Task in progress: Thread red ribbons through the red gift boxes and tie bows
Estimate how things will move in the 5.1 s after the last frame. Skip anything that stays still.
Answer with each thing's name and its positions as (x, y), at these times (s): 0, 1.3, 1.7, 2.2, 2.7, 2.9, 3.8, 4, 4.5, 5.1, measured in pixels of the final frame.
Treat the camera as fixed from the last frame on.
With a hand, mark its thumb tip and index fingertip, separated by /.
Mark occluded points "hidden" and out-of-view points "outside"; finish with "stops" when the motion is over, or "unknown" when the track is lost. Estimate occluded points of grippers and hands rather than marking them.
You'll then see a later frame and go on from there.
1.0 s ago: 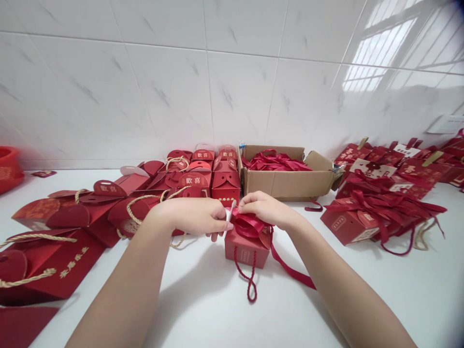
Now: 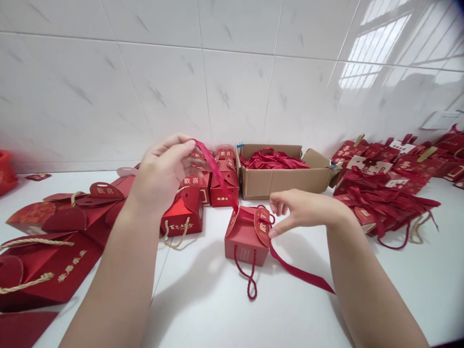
red satin ribbon: (239, 208) (243, 217) (242, 220) (245, 230) (248, 232) (248, 233) (247, 235) (248, 234) (250, 201) (260, 190)
left hand: (196, 149)/(196, 149) (121, 121)/(129, 124) (172, 123)/(165, 107) (224, 98)/(215, 90) (251, 102)/(237, 92) (258, 101)/(246, 96) (247, 105)/(236, 96) (250, 105)/(240, 104) (273, 126)/(263, 105) (271, 154)/(269, 165)
right hand: (268, 235)/(276, 214) (315, 190)/(313, 191) (308, 171)/(299, 164) (292, 126)/(280, 140) (288, 118)/(278, 130) (284, 116)/(275, 127) (286, 106)/(275, 121) (284, 103)/(278, 122) (267, 110)/(263, 127) (269, 122)/(264, 148)

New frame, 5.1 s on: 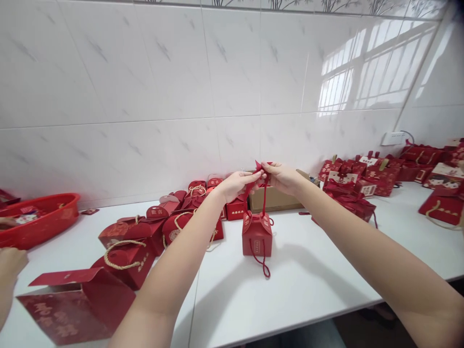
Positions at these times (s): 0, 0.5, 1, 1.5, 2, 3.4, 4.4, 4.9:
red satin ribbon: (261, 191) (258, 193) (258, 190) (256, 185) (256, 214) (259, 222) stops
left hand: (263, 174)/(264, 180) (255, 177)/(257, 181) (259, 183)/(258, 180) (246, 180)/(247, 167) (203, 200)/(208, 192) (258, 227)/(258, 218) (253, 226)/(241, 224) (258, 228)/(256, 227)
right hand: (260, 162)/(260, 172) (269, 182)/(263, 190) (266, 180)/(260, 185) (269, 169)/(263, 177) (313, 206)/(319, 219) (264, 232)/(254, 213) (265, 221)/(274, 225) (262, 224)/(276, 228)

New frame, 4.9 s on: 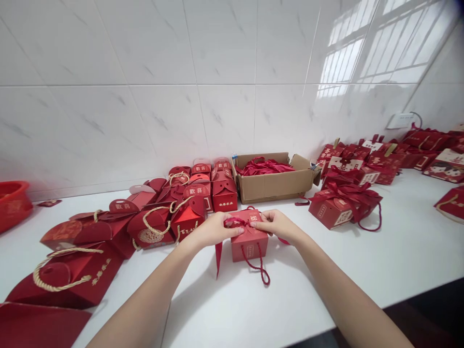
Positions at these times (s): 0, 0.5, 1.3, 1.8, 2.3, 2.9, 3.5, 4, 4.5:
red satin ribbon: (246, 222) (249, 220) (252, 228) (252, 229) (262, 212) (251, 225) (251, 219) stops
left hand: (246, 231)/(244, 227) (243, 210)/(238, 226) (239, 231)/(228, 231) (235, 234)/(228, 231) (257, 207)/(256, 211) (235, 221)/(230, 213) (249, 209)/(252, 213) (250, 223)/(246, 219) (253, 230)/(248, 217)
right hand: (251, 224)/(268, 228) (259, 215)/(277, 226) (281, 229)/(278, 222) (286, 210)/(289, 206) (272, 216)/(272, 209) (255, 222)/(250, 224) (255, 231)/(255, 240) (252, 224)/(251, 225) (252, 222)/(262, 223)

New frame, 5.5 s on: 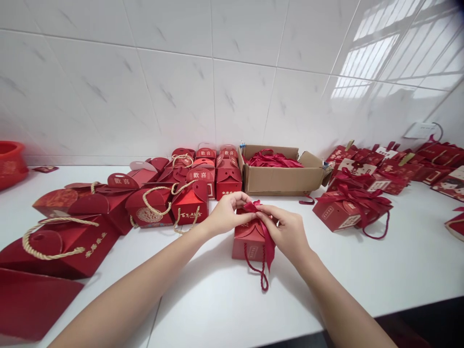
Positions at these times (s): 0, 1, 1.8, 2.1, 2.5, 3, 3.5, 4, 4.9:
red satin ribbon: (256, 213) (256, 212) (257, 212) (258, 213) (254, 215) (256, 212) (256, 214) (252, 217) (249, 223)
left hand: (260, 217)/(252, 208) (255, 215)/(253, 208) (248, 210)/(247, 211) (253, 217)/(251, 217) (251, 215)/(250, 218) (249, 213)/(249, 216) (248, 213)/(253, 216) (243, 210)/(252, 210) (243, 210)/(253, 214)
right hand: (261, 214)/(253, 211) (262, 216)/(254, 212) (255, 212)/(255, 221) (256, 212)/(254, 217) (258, 210)/(253, 220) (268, 213)/(264, 208) (259, 209)/(254, 201) (264, 218)/(251, 213) (265, 223)/(247, 228)

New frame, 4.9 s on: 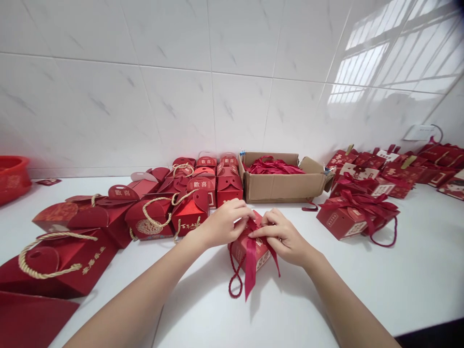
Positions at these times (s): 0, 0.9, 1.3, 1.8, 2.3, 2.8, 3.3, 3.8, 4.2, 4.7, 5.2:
red satin ribbon: (252, 232) (254, 238) (254, 238) (253, 239) (253, 239) (253, 237) (253, 236) (255, 229) (259, 233) (261, 233) (263, 237)
left hand: (245, 218)/(256, 223) (252, 233)/(250, 233) (257, 225)/(255, 233) (255, 239)/(250, 236) (256, 232)/(256, 236) (257, 237)/(253, 237) (258, 229)/(247, 234) (262, 226)/(242, 222) (262, 233)/(239, 223) (262, 231)/(239, 226) (263, 240)/(238, 229)
right hand: (268, 231)/(250, 238) (269, 233)/(253, 243) (267, 237)/(250, 245) (268, 235)/(253, 245) (268, 235)/(252, 244) (268, 235)/(253, 243) (267, 233)/(253, 242) (267, 230)/(257, 231) (265, 228)/(263, 228) (268, 229)/(272, 224) (271, 230)/(275, 221)

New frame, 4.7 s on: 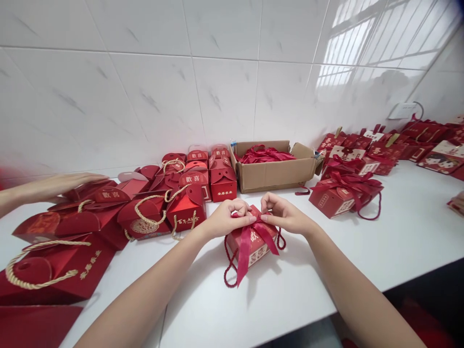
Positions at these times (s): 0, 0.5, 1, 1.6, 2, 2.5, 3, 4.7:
small red gift box with red cord handles: (251, 242) (252, 243) (251, 245) (250, 248) (250, 247) (250, 243) (253, 240) (354, 195)
red satin ribbon: (255, 221) (258, 225) (255, 226) (251, 226) (252, 223) (252, 221) (254, 219) (362, 186)
left hand: (256, 219)/(234, 218) (257, 228)/(233, 220) (250, 219)/(240, 219) (258, 221)/(245, 224) (257, 222)/(250, 220) (257, 221)/(241, 222) (259, 218)/(250, 219) unknown
right hand: (261, 217)/(266, 212) (264, 218)/(269, 209) (261, 220)/(258, 219) (258, 219)/(262, 220) (259, 220)/(268, 224) (262, 211)/(278, 220) (275, 237)/(257, 199) (331, 206)/(361, 183)

